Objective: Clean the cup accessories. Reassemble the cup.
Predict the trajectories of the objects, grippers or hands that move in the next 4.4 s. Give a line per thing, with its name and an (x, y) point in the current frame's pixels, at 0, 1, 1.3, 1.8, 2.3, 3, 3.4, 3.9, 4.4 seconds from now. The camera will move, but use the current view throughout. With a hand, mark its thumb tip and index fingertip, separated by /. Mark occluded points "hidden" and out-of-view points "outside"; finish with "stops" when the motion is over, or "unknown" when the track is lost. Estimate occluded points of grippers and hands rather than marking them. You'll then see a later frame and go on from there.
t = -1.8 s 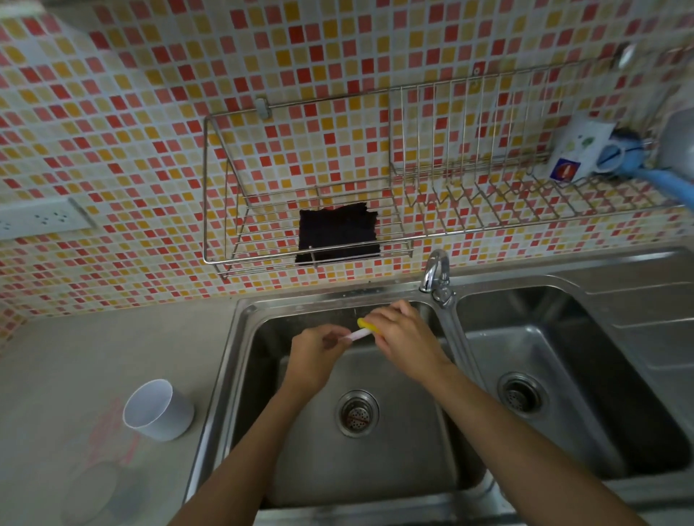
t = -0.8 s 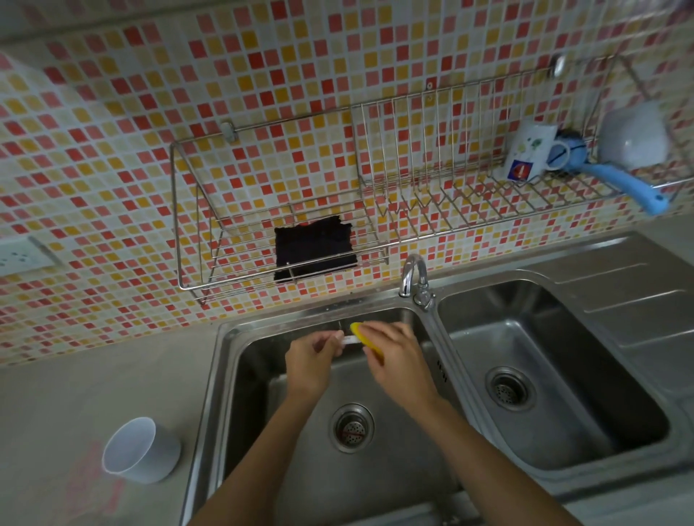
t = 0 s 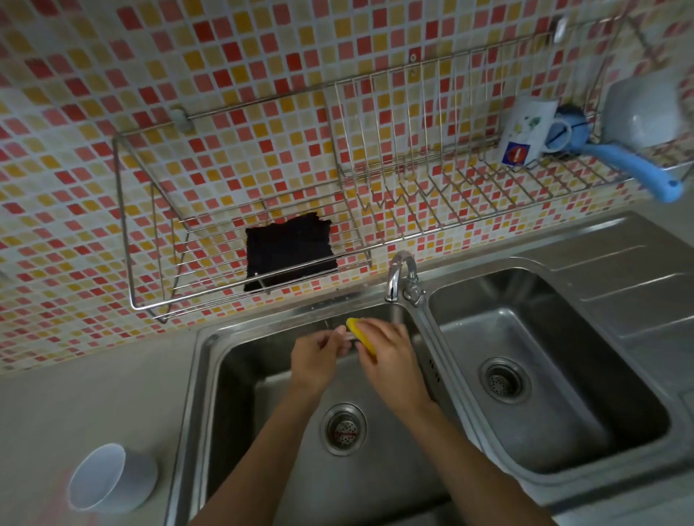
small white plastic tube: (348, 336) (400, 332) (395, 335) (344, 353) (316, 383) (303, 415) (253, 404) (140, 410) hidden
yellow and green sponge: (361, 335) (425, 317) (436, 329) (402, 351) (402, 320) (413, 351) (328, 335) (205, 255) (235, 261)
left hand: (342, 330)/(351, 342) (393, 318)/(396, 310) (389, 323)/(393, 312) (331, 347)/(332, 333) (301, 376)/(302, 365) (299, 411)/(297, 408) (244, 404)/(242, 398) (117, 410)/(115, 399) (32, 473)/(39, 463)
right hand: (362, 346)/(357, 320) (424, 322)/(425, 295) (437, 332)/(437, 314) (386, 332)/(385, 331) (397, 310)/(389, 316) (409, 357)/(404, 366) (325, 337)/(323, 343) (178, 243)/(192, 228) (108, 326)/(107, 306)

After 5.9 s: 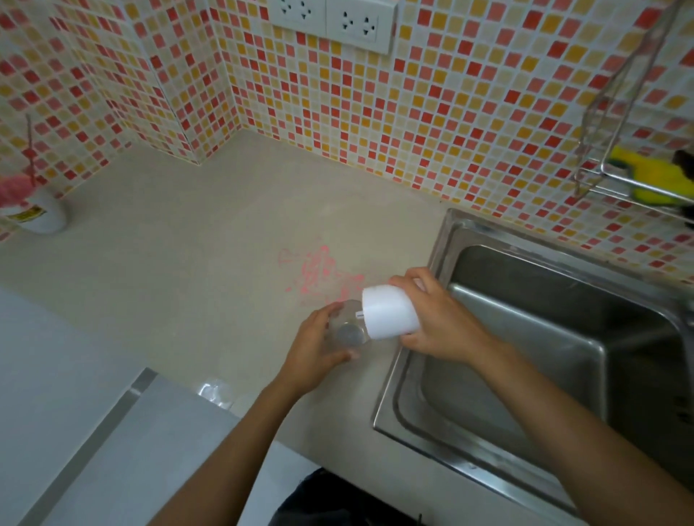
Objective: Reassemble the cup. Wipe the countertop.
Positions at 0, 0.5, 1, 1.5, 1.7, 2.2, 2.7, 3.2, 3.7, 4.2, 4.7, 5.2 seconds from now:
white cup body: (389, 311) (366, 300) (363, 309) (381, 306) (381, 306) (381, 306) (381, 306) (381, 306) (376, 310) (302, 260) (220, 205) (209, 190)
black cloth: (685, 179) (685, 179) (685, 179) (685, 179) (685, 179) outside (683, 175) outside (434, 335) (372, 339) (372, 296) (347, 232)
left hand: (359, 356)/(341, 304) (385, 334)/(372, 287) (386, 338)/(367, 293) (375, 276)/(347, 228) (531, 249)/(506, 178) outside outside/(693, 132) (549, 275)/(516, 200) (397, 346)/(371, 288) (327, 288)/(288, 241) (250, 228)/(205, 192) (237, 213)/(195, 177)
right hand: (402, 336)/(388, 281) (355, 313)/(351, 267) (373, 287)/(364, 273) (468, 278)/(496, 244) (607, 242)/(664, 205) outside outside outside (449, 318)/(443, 322) (348, 360)/(341, 339) (331, 304)/(338, 281) (322, 227)/(326, 209)

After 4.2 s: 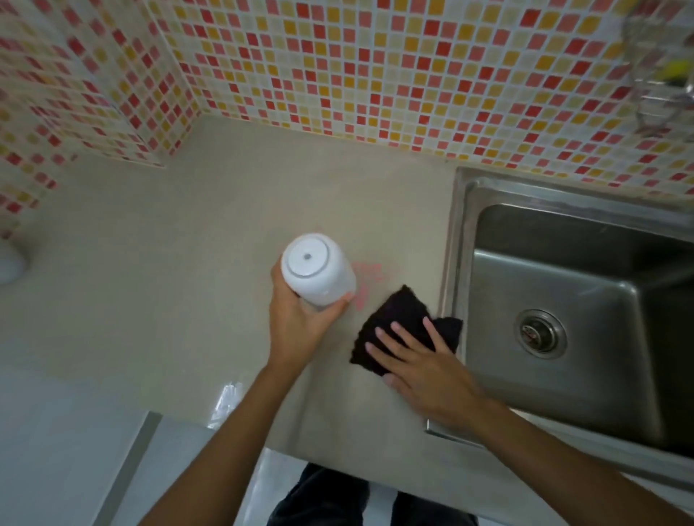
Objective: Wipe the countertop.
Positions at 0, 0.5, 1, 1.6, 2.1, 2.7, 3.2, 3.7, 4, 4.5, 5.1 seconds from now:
white cup body: (319, 270) (206, 219) (188, 203) (199, 199) (216, 189) (249, 196) (226, 182) (208, 200) (218, 211) (261, 207) (285, 192)
black cloth: (403, 332) (398, 287) (358, 219) (369, 184) (330, 277) (364, 371) (349, 249) (361, 219) (340, 316) (411, 185) (387, 272)
left hand: (354, 295)/(297, 249) (247, 239)/(182, 205) (227, 223)/(166, 188) (233, 221)/(179, 186) (249, 212)/(195, 176) (279, 217)/(227, 182) (259, 205)/(202, 166) (244, 225)/(184, 185) (253, 233)/(196, 196) (292, 230)/(241, 189) (314, 217)/(266, 174)
right hand: (389, 367)/(374, 343) (355, 305)/(356, 277) (324, 217)/(324, 195) (332, 169)/(341, 157) (289, 278)/(287, 252) (322, 379)/(316, 342) (306, 256)/(309, 229) (321, 222)/(327, 201) (301, 316)/(300, 284) (376, 178)/(386, 160) (353, 267)/(356, 240)

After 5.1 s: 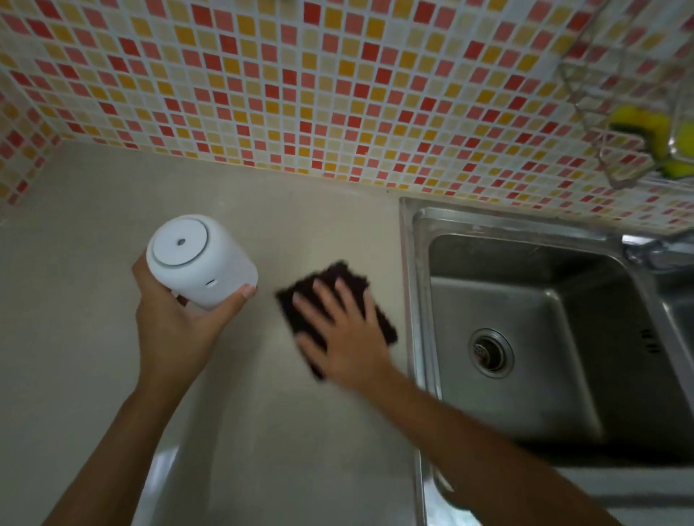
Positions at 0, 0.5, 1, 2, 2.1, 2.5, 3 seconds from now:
white cup body: (202, 261) (248, 289) (272, 302) stops
black cloth: (335, 316) (363, 365) (370, 422) (664, 321) outside outside outside
left hand: (249, 292)/(168, 239) (287, 317)/(220, 265) (293, 344)/(237, 305) (644, 285)/(624, 279) outside outside outside
right hand: (302, 333)/(301, 297) (325, 382)/(332, 337) (338, 428)/(335, 386) (688, 306)/(688, 285) outside outside outside

